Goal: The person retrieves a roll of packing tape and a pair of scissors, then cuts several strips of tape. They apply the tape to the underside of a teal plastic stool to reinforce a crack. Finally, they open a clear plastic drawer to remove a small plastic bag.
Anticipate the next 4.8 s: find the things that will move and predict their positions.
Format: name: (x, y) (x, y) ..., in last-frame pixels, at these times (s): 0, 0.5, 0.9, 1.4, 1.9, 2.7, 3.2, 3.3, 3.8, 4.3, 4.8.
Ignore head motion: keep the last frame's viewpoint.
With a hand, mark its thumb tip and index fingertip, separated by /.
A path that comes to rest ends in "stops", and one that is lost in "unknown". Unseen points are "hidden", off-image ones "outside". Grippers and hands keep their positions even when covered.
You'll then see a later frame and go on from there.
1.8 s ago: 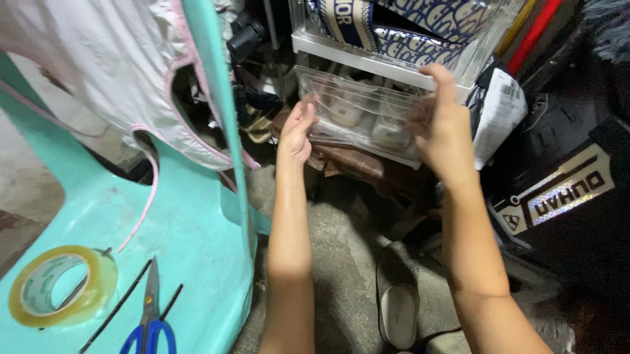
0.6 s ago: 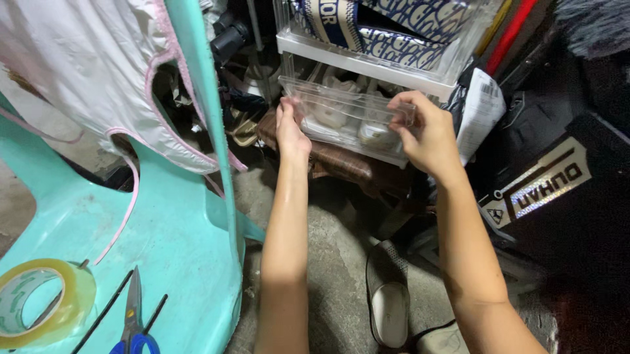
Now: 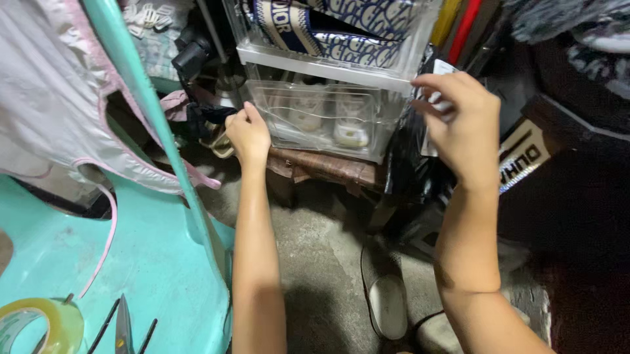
cracked clear plastic door panel: (315, 118) (320, 117) (321, 121) (321, 119) (318, 122) (279, 162) (283, 148) (286, 158) (284, 156) (287, 143) (286, 146)
crumpled strip of clear tape: hidden hidden hidden hidden (390, 140) (308, 206) (338, 198) (329, 205) (333, 203) (350, 180) (351, 185)
left hand: (251, 104)/(251, 114) (364, 116)/(363, 92) (364, 111)/(365, 107) (364, 112)/(366, 105) (355, 120)/(358, 115) (255, 153)/(254, 136) (243, 88)/(234, 84) (253, 91)/(247, 90) (248, 101)/(229, 88) (242, 93)/(232, 92) (250, 99)/(236, 94)
right hand: (411, 106)/(411, 80) (395, 132)/(398, 125) (410, 106)/(409, 111) (408, 105)/(409, 110) (397, 142)/(408, 152) (315, 204)/(311, 186) (339, 200)/(338, 189) (338, 202)/(336, 192) (337, 203)/(336, 189) (352, 184)/(352, 170) (344, 187)/(346, 175)

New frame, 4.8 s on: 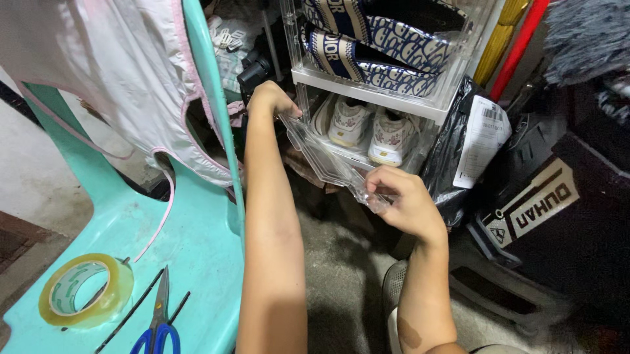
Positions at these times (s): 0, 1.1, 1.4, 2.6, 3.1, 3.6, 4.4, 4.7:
cracked clear plastic door panel: (323, 157) (338, 154) (337, 152) (349, 142) (349, 137) (346, 146) (344, 152) (355, 143)
crumpled strip of clear tape: (376, 200) (399, 180) (399, 176) (408, 171) (404, 169) (395, 181) (397, 189) (406, 181)
left hand: (298, 113)/(287, 108) (294, 104)/(296, 105) (295, 113)/(298, 108) (292, 105)/(298, 103) (304, 105)/(300, 102) (299, 97)/(307, 100) (293, 112)/(296, 115) (290, 139)/(289, 142)
right hand: (370, 200)/(373, 189) (389, 185)/(391, 173) (386, 182)/(389, 169) (390, 174)/(397, 168) (387, 172)/(396, 167) (385, 184)/(390, 179) (383, 191)/(390, 184) (394, 181)/(403, 173)

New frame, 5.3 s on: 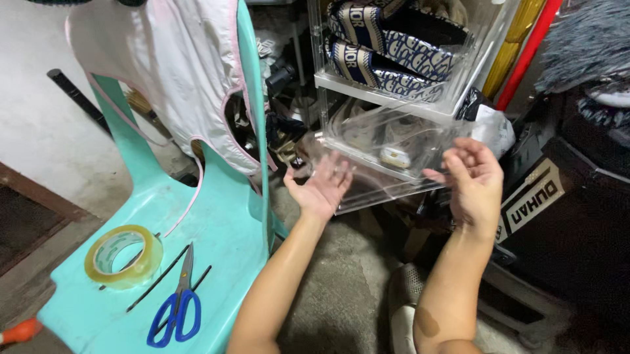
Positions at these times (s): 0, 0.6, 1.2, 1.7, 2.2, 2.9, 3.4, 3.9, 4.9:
cracked clear plastic door panel: (379, 162) (352, 188) (338, 226) (341, 224) (330, 206) (272, 173) (339, 249) (332, 225) (370, 206)
crumpled strip of clear tape: (455, 143) (416, 138) (374, 133) (382, 200) (433, 118) (394, 133) (357, 162) (359, 183) (374, 196)
left hand: (288, 168)/(326, 155) (267, 160)/(319, 149) (325, 209)/(336, 173) (320, 192)/(331, 184) (297, 184)/(308, 173) (208, 242)/(198, 189) (308, 232)/(313, 186) (324, 196)/(327, 180) (326, 203)/(325, 175)
right hand: (450, 155)/(456, 141) (403, 205)/(414, 217) (364, 159)/(366, 157) (377, 188)/(372, 183) (409, 163)/(409, 163) (361, 171)/(385, 133) (344, 180)/(361, 149) (348, 191)/(355, 187) (347, 193)/(372, 187)

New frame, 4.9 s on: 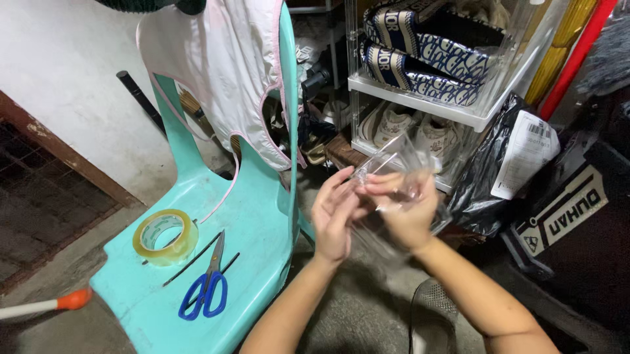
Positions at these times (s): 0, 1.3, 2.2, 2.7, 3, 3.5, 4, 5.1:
cracked clear plastic door panel: (394, 202) (348, 170) (341, 145) (340, 129) (333, 133) (363, 125) (359, 160) (357, 220)
crumpled strip of clear tape: (399, 192) (358, 204) (362, 218) (374, 219) (379, 212) (386, 216) hidden (357, 227)
left hand: (350, 194)/(351, 169) (316, 190)/(320, 173) (335, 190)/(324, 158) (345, 201)/(331, 162) (345, 208)/(329, 166) (355, 220)/(350, 171) (367, 215)/(355, 174) (315, 200)/(320, 202)
right hand: (372, 187)/(397, 182) (393, 191)/(373, 178) (346, 235)/(354, 201) (356, 214)/(362, 204) (362, 207)/(367, 203) (392, 171)/(376, 177) (362, 189)/(363, 196) (357, 231)/(359, 227)

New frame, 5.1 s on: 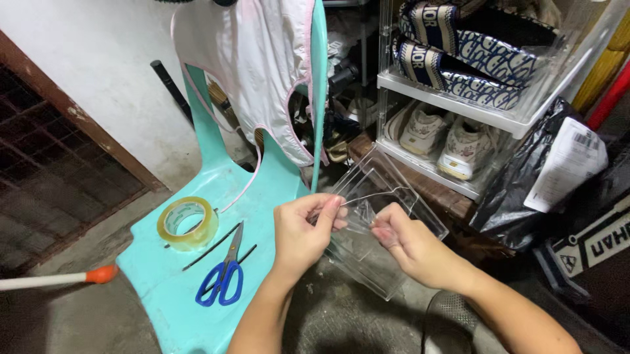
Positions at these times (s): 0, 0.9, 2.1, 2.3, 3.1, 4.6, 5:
cracked clear plastic door panel: (379, 221) (306, 165) (362, 199) (456, 206) (437, 121) (431, 133) (434, 136)
crumpled strip of clear tape: (379, 228) (401, 267) (266, 260) (250, 259) stops
left hand: (338, 197)/(342, 199) (252, 178)/(254, 167) (318, 229)/(305, 212) (425, 209)/(431, 176) (405, 149)/(349, 124) (402, 148)/(372, 117) (401, 144)/(376, 118)
right hand: (378, 233)/(380, 228) (372, 235)/(368, 240) (350, 302)/(339, 283) (426, 253)/(446, 226) (473, 155)/(476, 158) (469, 163)/(475, 158) (469, 169)/(482, 168)

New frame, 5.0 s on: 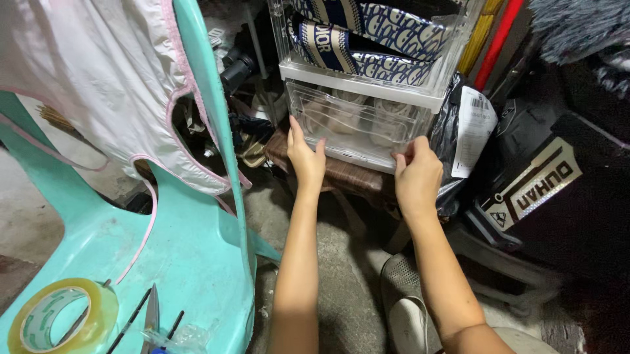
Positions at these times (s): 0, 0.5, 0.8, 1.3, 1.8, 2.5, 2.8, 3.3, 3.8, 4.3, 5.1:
left hand: (324, 139)/(290, 116) (326, 137)/(292, 114) (345, 140)/(301, 126) (342, 137)/(299, 127) (348, 141)/(304, 124) (370, 144)/(323, 114) (372, 142)/(318, 100) (368, 148)/(300, 93) (359, 141)/(304, 113) (359, 150)/(327, 132) (365, 159)/(329, 143)
right hand: (399, 153)/(412, 151) (396, 151)/(427, 136) (396, 149)/(444, 117) (373, 131)/(371, 104) (369, 102)/(366, 97) (374, 112)/(370, 99) (407, 108)/(450, 92) (408, 111)/(449, 96) (407, 111)/(449, 94) (394, 136)/(457, 92) (400, 131)/(453, 96)

